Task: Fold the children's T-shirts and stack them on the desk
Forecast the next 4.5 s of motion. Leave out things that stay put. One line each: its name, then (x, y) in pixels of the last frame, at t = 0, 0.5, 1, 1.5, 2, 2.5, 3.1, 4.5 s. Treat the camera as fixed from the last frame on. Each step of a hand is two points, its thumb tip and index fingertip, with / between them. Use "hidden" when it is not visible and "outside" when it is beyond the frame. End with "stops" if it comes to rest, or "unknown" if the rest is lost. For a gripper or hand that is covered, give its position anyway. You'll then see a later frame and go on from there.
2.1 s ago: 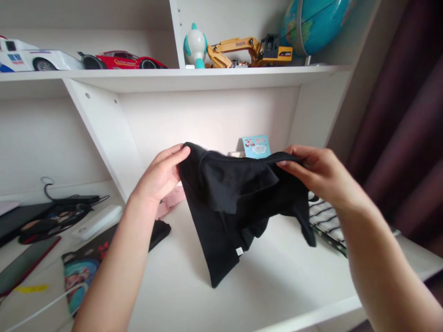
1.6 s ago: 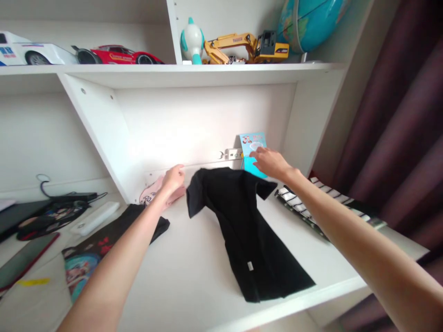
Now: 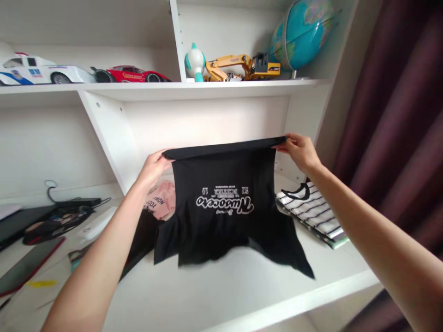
black T-shirt with white lettering: (227, 205) (234, 219) (243, 248) (232, 242) (231, 245) (231, 245) (231, 245) (236, 245)
pink T-shirt with black lettering: (162, 198) (162, 198) (162, 198) (162, 198) (168, 191) (169, 191) (135, 218) (135, 218)
left hand: (171, 155)/(176, 149) (173, 247)/(191, 236) (220, 222)/(222, 214) (209, 213)/(202, 205) (170, 206)/(169, 202) (152, 195)/(154, 187) (184, 195)/(186, 190) (177, 198)/(176, 197)
right hand: (279, 136)/(279, 140) (308, 221)/(298, 216) (266, 214)/(260, 215) (245, 205)/(246, 198) (246, 205)/(247, 198) (246, 205)/(247, 198) (246, 205)/(247, 198) (199, 293)/(191, 288)

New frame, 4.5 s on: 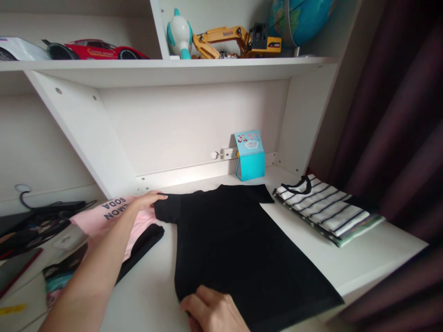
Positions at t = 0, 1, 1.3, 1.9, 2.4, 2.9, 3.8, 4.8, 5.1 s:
black T-shirt with white lettering: (235, 249) (252, 251) (252, 246) (242, 249) (245, 251) (250, 244) (250, 252) (241, 259) (242, 254)
left hand: (169, 199)/(167, 198) (203, 182)/(206, 182) (209, 209)/(208, 201) (210, 214)/(204, 203) (209, 213)/(203, 203) (207, 211)/(205, 203) (211, 214)/(204, 203) unknown

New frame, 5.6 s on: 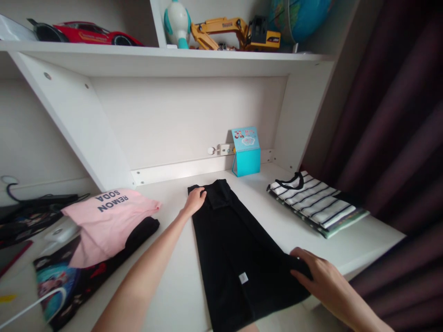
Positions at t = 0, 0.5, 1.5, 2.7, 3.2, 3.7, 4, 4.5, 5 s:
black T-shirt with white lettering: (235, 244) (232, 244) (230, 236) (231, 240) (234, 244) (237, 257) (222, 227) stops
left hand: (205, 192)/(206, 189) (211, 190)/(210, 190) (205, 190)/(203, 186) (217, 196)/(215, 187) outside/(240, 282) (215, 300)/(236, 291) (200, 207)/(204, 203) (198, 203)/(197, 202) (198, 201)/(197, 199)
right hand: (294, 270)/(287, 259) (280, 240)/(272, 242) unknown

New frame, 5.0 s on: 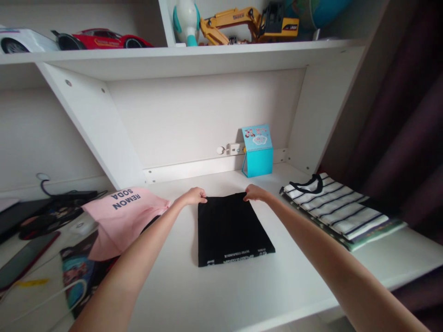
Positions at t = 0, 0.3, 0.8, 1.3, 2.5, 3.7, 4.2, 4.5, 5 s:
black T-shirt with white lettering: (230, 229) (233, 188) (240, 243) (242, 239) (243, 231) (333, 201) (331, 206) (330, 203) (340, 210)
left hand: (207, 201)/(205, 200) (204, 174)/(205, 162) (214, 225)/(222, 220) (213, 237)/(217, 231) (216, 221)/(211, 207) (310, 207)/(289, 187) (314, 201)/(290, 186) (301, 207)/(286, 190) (170, 206)/(164, 206)
right hand: (242, 196)/(245, 196) (258, 170)/(258, 165) (261, 228)/(250, 228) (264, 259)/(264, 261) (260, 218)/(260, 214) (336, 184)/(334, 178) (304, 180)/(307, 179) unknown

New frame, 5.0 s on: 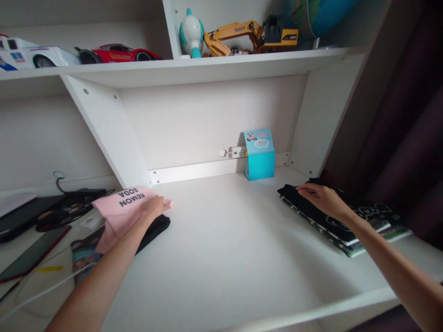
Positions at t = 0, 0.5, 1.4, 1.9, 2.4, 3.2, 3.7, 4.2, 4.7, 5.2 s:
pink T-shirt with black lettering: (128, 210) (136, 211) (239, 234) (239, 230) (240, 229) (221, 179) (232, 157) (231, 237) (230, 244) (228, 239)
left hand: (173, 204)/(168, 204) (192, 178)/(187, 188) (237, 256)/(239, 253) (226, 224)/(224, 219) (226, 251)/(233, 233) (174, 157)/(176, 157) (121, 98)/(121, 96) (163, 138)/(161, 143) (219, 219)/(215, 204) (208, 205)/(202, 196)
right hand: (300, 191)/(296, 191) (251, 201)/(248, 197) (264, 196)/(263, 196) (271, 213)/(268, 210) (278, 218)/(271, 212) (275, 151)/(268, 151) outside unknown

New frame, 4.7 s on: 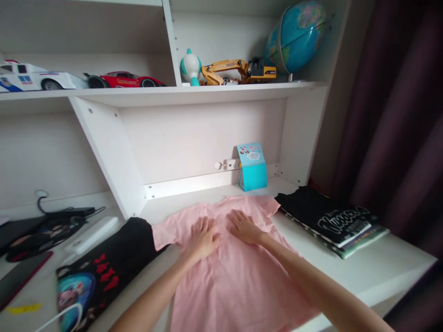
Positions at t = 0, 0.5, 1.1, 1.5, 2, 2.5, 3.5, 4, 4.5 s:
pink T-shirt with black lettering: (232, 258) (229, 254) (226, 246) (226, 248) (227, 252) (234, 252) stops
left hand: (219, 232)/(214, 218) (207, 219)/(200, 210) unknown
right hand: (231, 225)/(229, 212) (241, 213)/(243, 205) (234, 204)/(238, 196) (236, 204)/(238, 197) (262, 257)/(259, 237) (264, 254)/(263, 234) (265, 253)/(264, 234) (264, 253)/(264, 234) (266, 254)/(264, 240)

